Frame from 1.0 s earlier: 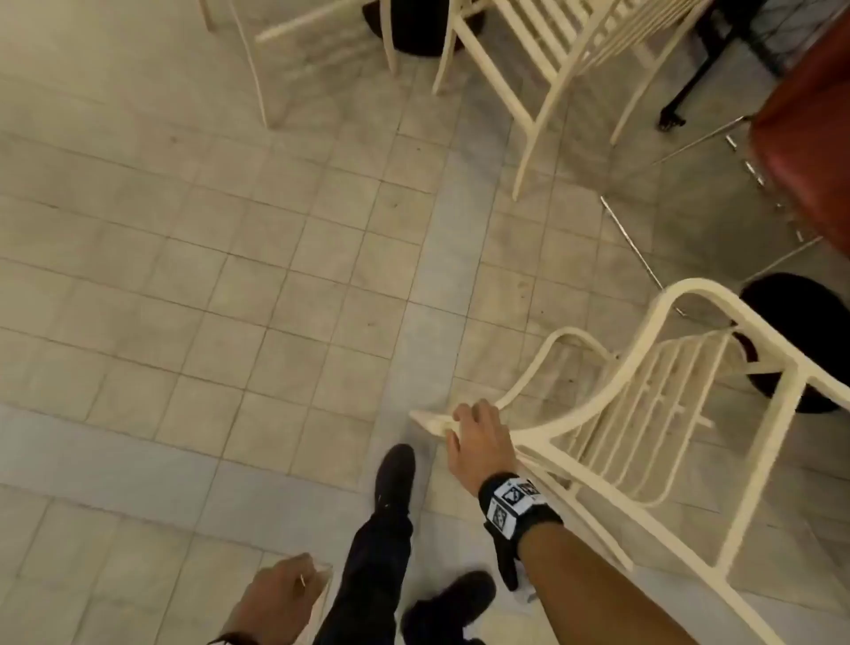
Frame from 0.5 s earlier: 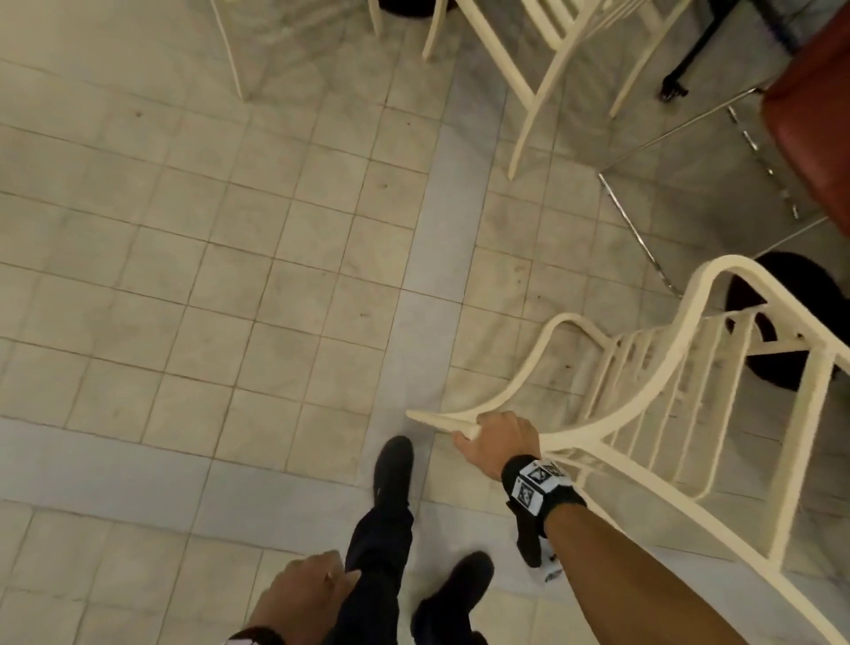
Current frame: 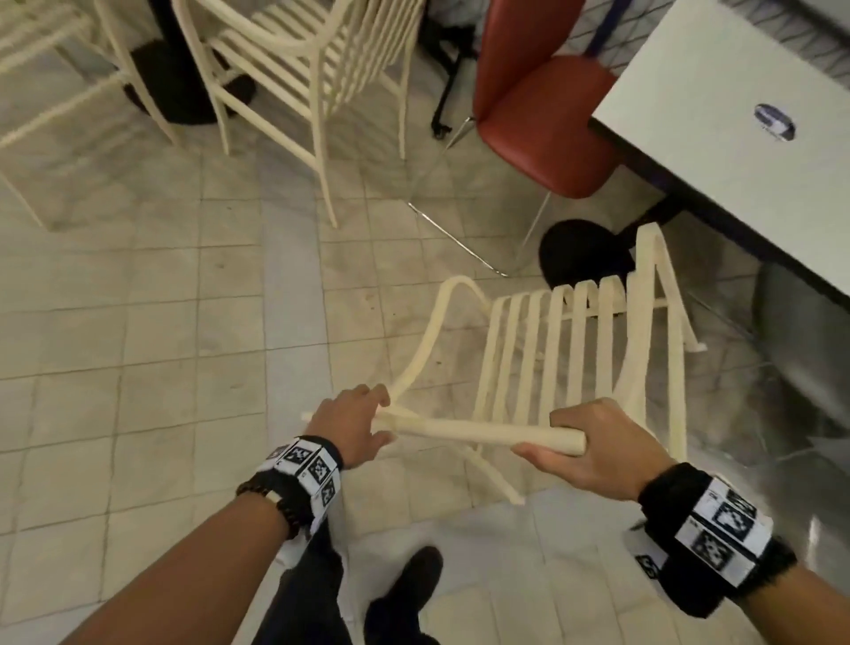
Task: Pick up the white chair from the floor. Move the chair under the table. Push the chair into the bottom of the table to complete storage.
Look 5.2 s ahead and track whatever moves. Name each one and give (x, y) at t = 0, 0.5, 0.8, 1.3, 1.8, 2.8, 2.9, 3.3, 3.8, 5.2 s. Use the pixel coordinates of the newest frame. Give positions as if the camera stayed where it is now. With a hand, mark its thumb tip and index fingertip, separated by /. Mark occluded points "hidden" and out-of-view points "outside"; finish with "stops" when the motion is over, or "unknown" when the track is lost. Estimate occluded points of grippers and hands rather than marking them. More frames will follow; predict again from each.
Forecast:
white slatted armchair: (551, 366) (717, 465) (738, 485) (701, 467) (694, 453) (720, 322) (734, 322) (740, 304) (752, 286) (766, 287)
left hand: (395, 435)/(387, 408) (579, 544)/(549, 521) (623, 492)/(585, 458) (610, 501)/(583, 471) (574, 400)/(517, 388) (603, 288)/(579, 285) (657, 303)/(607, 299) (708, 341)/(636, 315) (712, 312)/(647, 291) (717, 314)/(658, 291)
right hand: (521, 453)/(568, 465) (834, 633)/(830, 594) (832, 644)/(829, 638) (774, 635)/(760, 614) (774, 603)/(772, 634) (814, 453)/(818, 479) (812, 440)/(808, 448) (794, 426)/(795, 428) (793, 392)/(792, 391) (794, 391)/(796, 397)

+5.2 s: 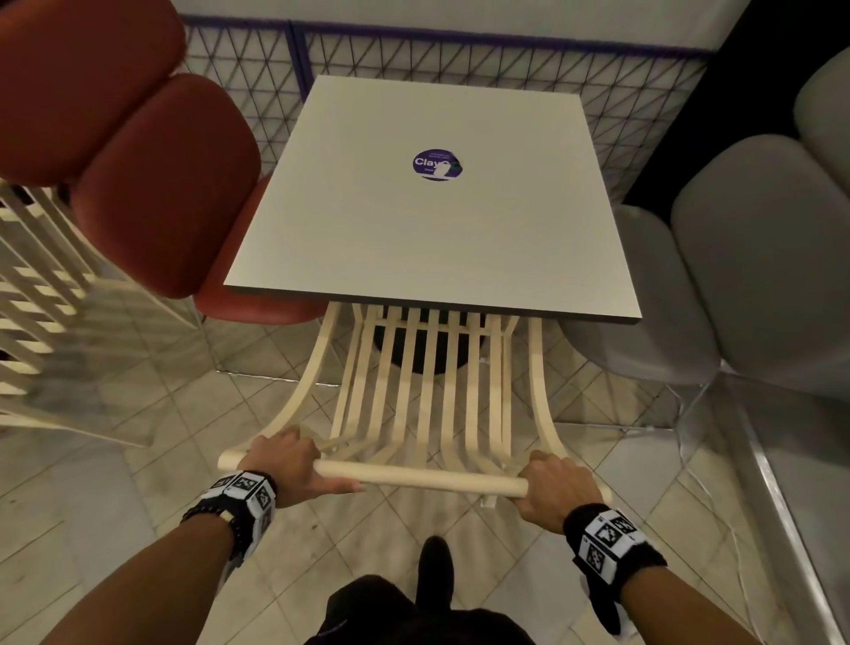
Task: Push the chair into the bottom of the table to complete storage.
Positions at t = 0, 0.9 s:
white slatted armchair: (425, 396) (400, 403)

